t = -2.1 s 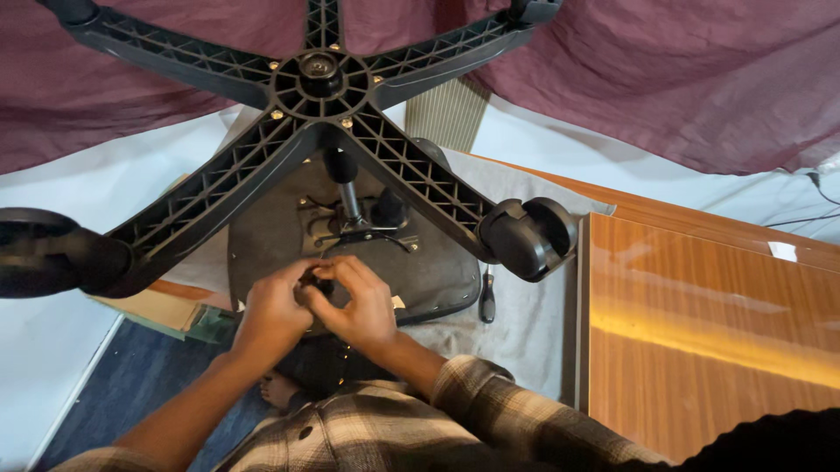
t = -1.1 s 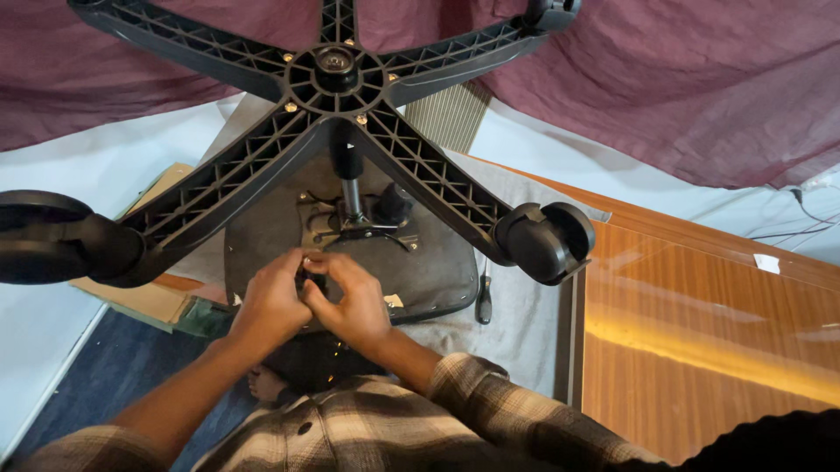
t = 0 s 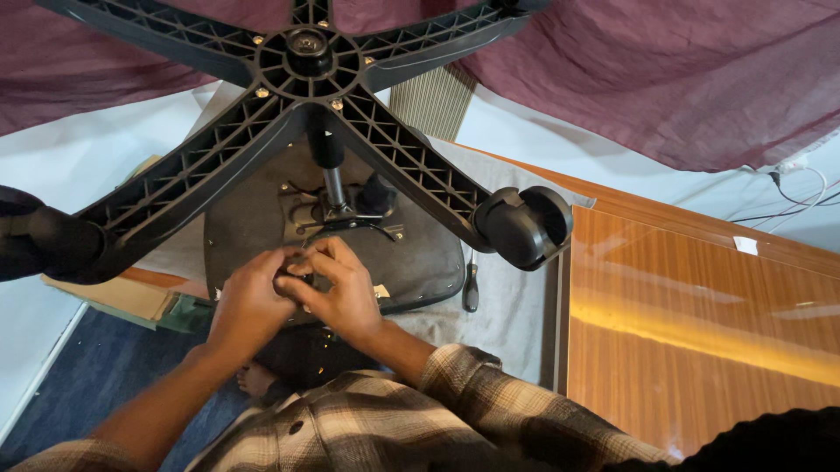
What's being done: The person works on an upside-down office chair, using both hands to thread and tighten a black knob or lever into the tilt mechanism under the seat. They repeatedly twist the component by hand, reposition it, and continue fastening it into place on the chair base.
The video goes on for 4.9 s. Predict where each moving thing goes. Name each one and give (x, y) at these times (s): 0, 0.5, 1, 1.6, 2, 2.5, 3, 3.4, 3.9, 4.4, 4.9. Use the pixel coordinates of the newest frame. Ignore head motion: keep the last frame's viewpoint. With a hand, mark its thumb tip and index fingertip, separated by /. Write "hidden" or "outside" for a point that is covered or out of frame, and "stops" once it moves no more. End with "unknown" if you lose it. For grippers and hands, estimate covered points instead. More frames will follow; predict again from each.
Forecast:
black round knob handle: (297, 274) (291, 270) (288, 268) (277, 278) (278, 280) (275, 280) (285, 271) (285, 268) (298, 256) (287, 258) (286, 267)
left hand: (294, 284)/(299, 246) (298, 280)/(293, 238) (305, 286)/(291, 248) (297, 289)/(280, 241) (284, 291)/(276, 249) (279, 290)/(281, 243) (286, 286)/(289, 236) (290, 282)/(290, 236) (300, 268)/(299, 232) (297, 267)/(289, 223) (293, 271)/(297, 231)
right hand: (286, 284)/(297, 266) (284, 274)/(290, 257) (290, 275)/(292, 258) (278, 279)/(275, 257) (270, 290)/(270, 269) (266, 284)/(272, 265) (276, 274)/(280, 256) (276, 272)/(288, 253) (288, 257)/(301, 242) (278, 262)/(283, 246) (279, 264)/(283, 247)

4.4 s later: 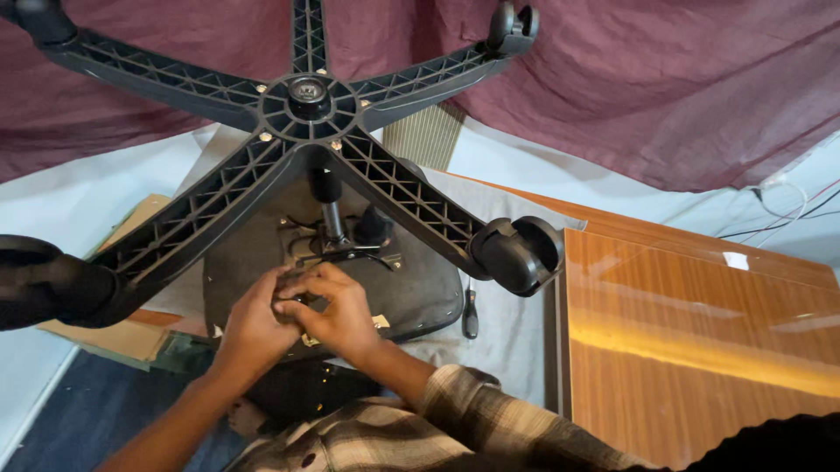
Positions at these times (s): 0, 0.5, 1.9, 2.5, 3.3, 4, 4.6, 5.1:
left hand: (299, 311)/(291, 268) (295, 315)/(299, 275) (284, 310)/(291, 279) (296, 309)/(296, 284) (289, 310)/(288, 288) (283, 322)/(286, 294) (283, 330)/(270, 280) (281, 315)/(282, 285)
right hand: (281, 307)/(286, 292) (282, 309)/(286, 293) (283, 315)/(292, 296) (293, 304)/(303, 289) (290, 299)/(291, 282) (278, 315)/(286, 296) (275, 318)/(284, 304) (271, 314)/(281, 297)

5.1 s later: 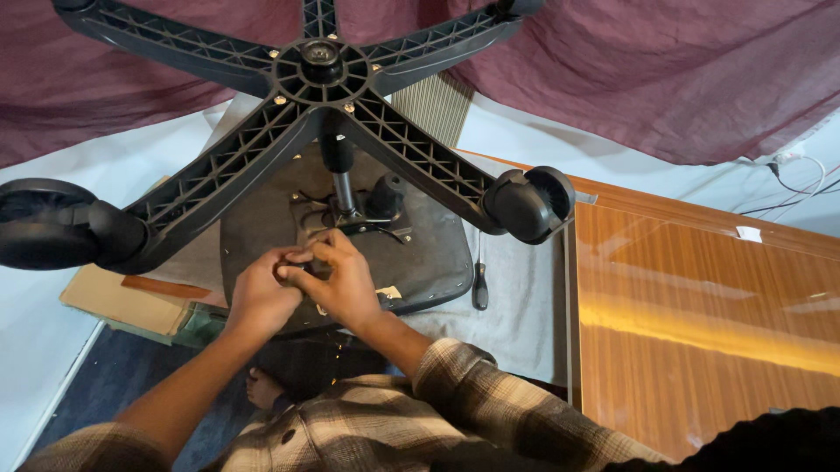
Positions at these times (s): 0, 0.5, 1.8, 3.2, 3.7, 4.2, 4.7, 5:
left hand: (297, 279)/(298, 250) (302, 274)/(303, 253) (306, 269)/(299, 243) (293, 294)/(299, 259) (294, 289)/(296, 243) (303, 284)/(295, 218) (311, 291)/(297, 229) (312, 282)/(295, 234)
right hand: (286, 275)/(296, 258) (293, 270)/(303, 250) (300, 260)/(304, 239) (280, 285)/(295, 268) (285, 280)/(292, 258) (291, 271)/(291, 253) (293, 263)/(296, 253) (289, 275)/(290, 261)

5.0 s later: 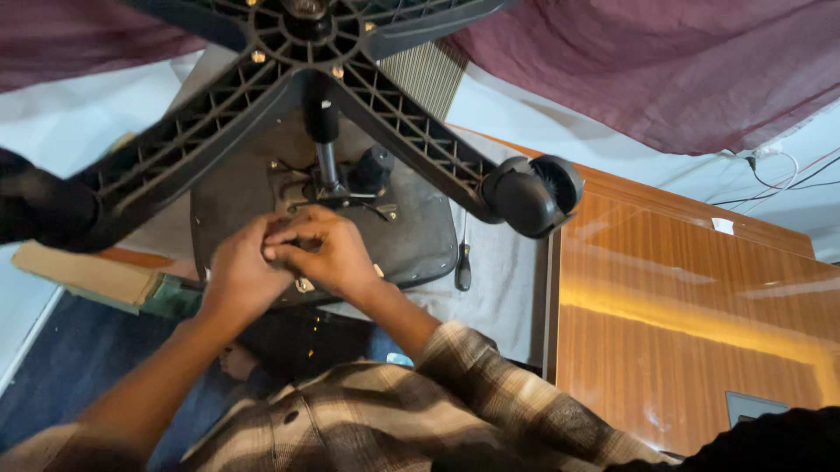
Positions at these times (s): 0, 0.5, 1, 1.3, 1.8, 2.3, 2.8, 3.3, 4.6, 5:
black round knob handle: (286, 245) (271, 255) (281, 243) (283, 242) (282, 244) (277, 249) (277, 252) (266, 255) stops
left hand: (298, 260)/(279, 209) (282, 263)/(255, 207) (287, 258)/(278, 217) (284, 256)/(273, 218) (286, 263)/(274, 217) (287, 265)/(276, 217) (276, 264)/(279, 222) (261, 260)/(266, 229) (272, 266)/(272, 247) (274, 262)/(274, 231)
right hand: (273, 253)/(275, 238) (264, 260)/(260, 239) (275, 244)/(278, 222) (272, 248)/(278, 226) (271, 250)/(273, 225) (265, 253)/(270, 235) (264, 259)/(274, 237) (256, 262)/(262, 242) (268, 262)/(266, 244) (263, 259)/(262, 237)

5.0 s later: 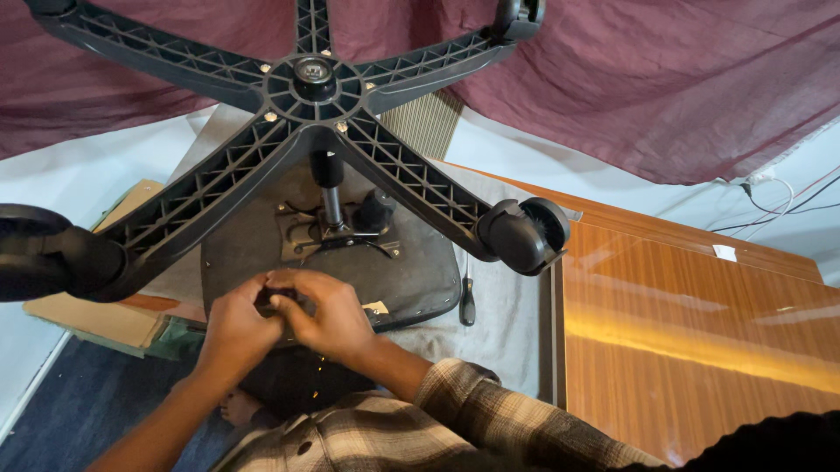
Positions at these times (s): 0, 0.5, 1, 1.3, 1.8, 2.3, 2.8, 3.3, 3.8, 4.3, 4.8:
black round knob handle: (270, 299) (280, 292) (285, 289) (279, 287) (286, 277) (288, 279) (280, 288) (273, 295) (274, 292) (281, 290) (282, 288)
left hand: (282, 305)/(282, 275) (293, 301)/(273, 252) (287, 298)/(284, 275) (289, 296)/(284, 262) (291, 293)/(286, 265) (295, 286)/(286, 252) (288, 299)/(283, 273) (290, 306)/(279, 270) (286, 296)/(281, 267) (281, 295)/(269, 248) (282, 296)/(268, 249)
right hand: (272, 303)/(271, 282) (285, 289)/(280, 273) (283, 297)/(283, 274) (280, 290)/(279, 266) (282, 282)/(282, 263) (281, 282)/(278, 264) (278, 294)/(276, 273) (274, 300)/(271, 277) (275, 296)/(273, 276) stops

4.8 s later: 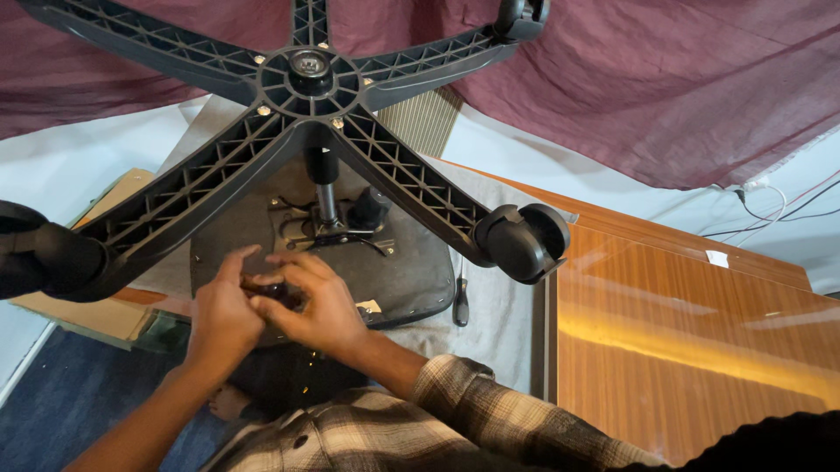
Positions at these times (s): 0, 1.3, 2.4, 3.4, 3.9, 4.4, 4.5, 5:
black round knob handle: (270, 290) (262, 294) (275, 291) (263, 297) (266, 296) (271, 278) (277, 274) (233, 294)
left hand: (271, 297)/(258, 249) (274, 299)/(273, 276) (265, 306)/(277, 265) (264, 303)/(263, 264) (265, 301)/(267, 265) (283, 286)/(273, 243) (287, 288)/(276, 252) (256, 308)/(242, 281)
right hand: (264, 302)/(266, 281) (264, 296)/(262, 274) (258, 305)/(267, 279) (255, 312)/(249, 285) (257, 310)/(260, 284) (288, 280)/(282, 267) (310, 264)/(305, 254) (293, 325)/(299, 321)

